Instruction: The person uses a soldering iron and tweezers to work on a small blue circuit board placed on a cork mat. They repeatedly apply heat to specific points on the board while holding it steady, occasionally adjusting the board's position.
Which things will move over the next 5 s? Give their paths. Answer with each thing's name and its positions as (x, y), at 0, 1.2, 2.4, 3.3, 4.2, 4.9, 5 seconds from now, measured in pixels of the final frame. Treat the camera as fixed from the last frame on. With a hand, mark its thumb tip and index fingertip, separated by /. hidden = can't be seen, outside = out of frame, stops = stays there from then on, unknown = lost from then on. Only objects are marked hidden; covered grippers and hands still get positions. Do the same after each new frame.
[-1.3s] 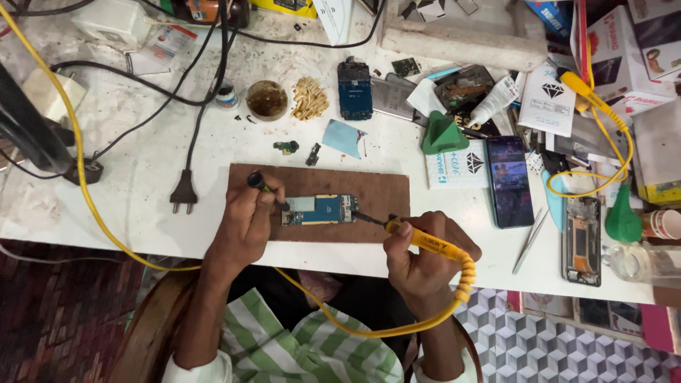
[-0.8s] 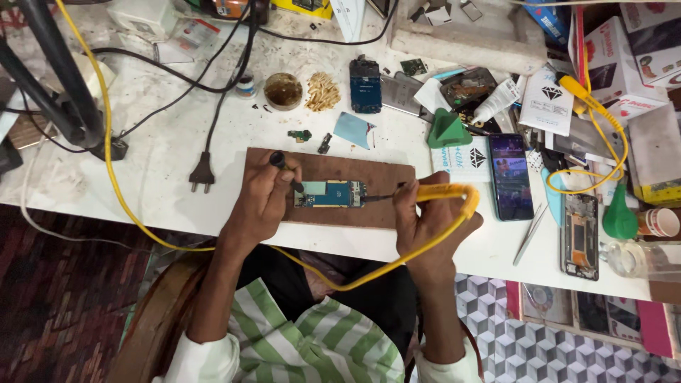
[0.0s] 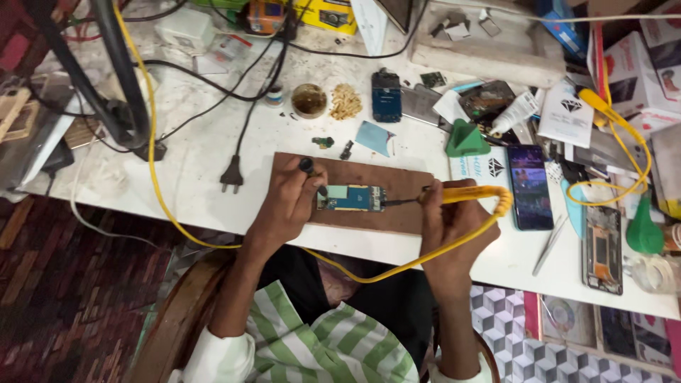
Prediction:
yellow soldering iron: (447, 196) (443, 213) (453, 157) (399, 138) (400, 143) (448, 158) (467, 183)
right hand: (435, 181)/(436, 195) (436, 203)/(445, 206) (454, 157)/(461, 148) (391, 145)/(397, 132) (394, 151)/(395, 141) (461, 163)/(457, 160) (494, 181)/(487, 182)

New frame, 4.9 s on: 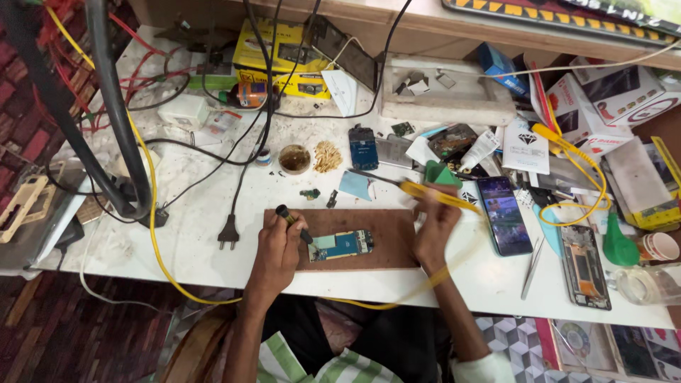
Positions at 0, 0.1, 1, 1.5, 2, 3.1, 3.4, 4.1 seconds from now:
yellow soldering iron: (419, 191) (442, 212) (443, 252) (439, 251) (443, 262) (446, 259) (448, 260) (448, 249)
right hand: (431, 195)/(428, 192) (464, 207)/(460, 208) (466, 250)/(452, 258) (463, 248)/(450, 257) (468, 255)/(455, 264) (473, 253)/(462, 258) (473, 253)/(462, 261) (468, 240)/(462, 248)

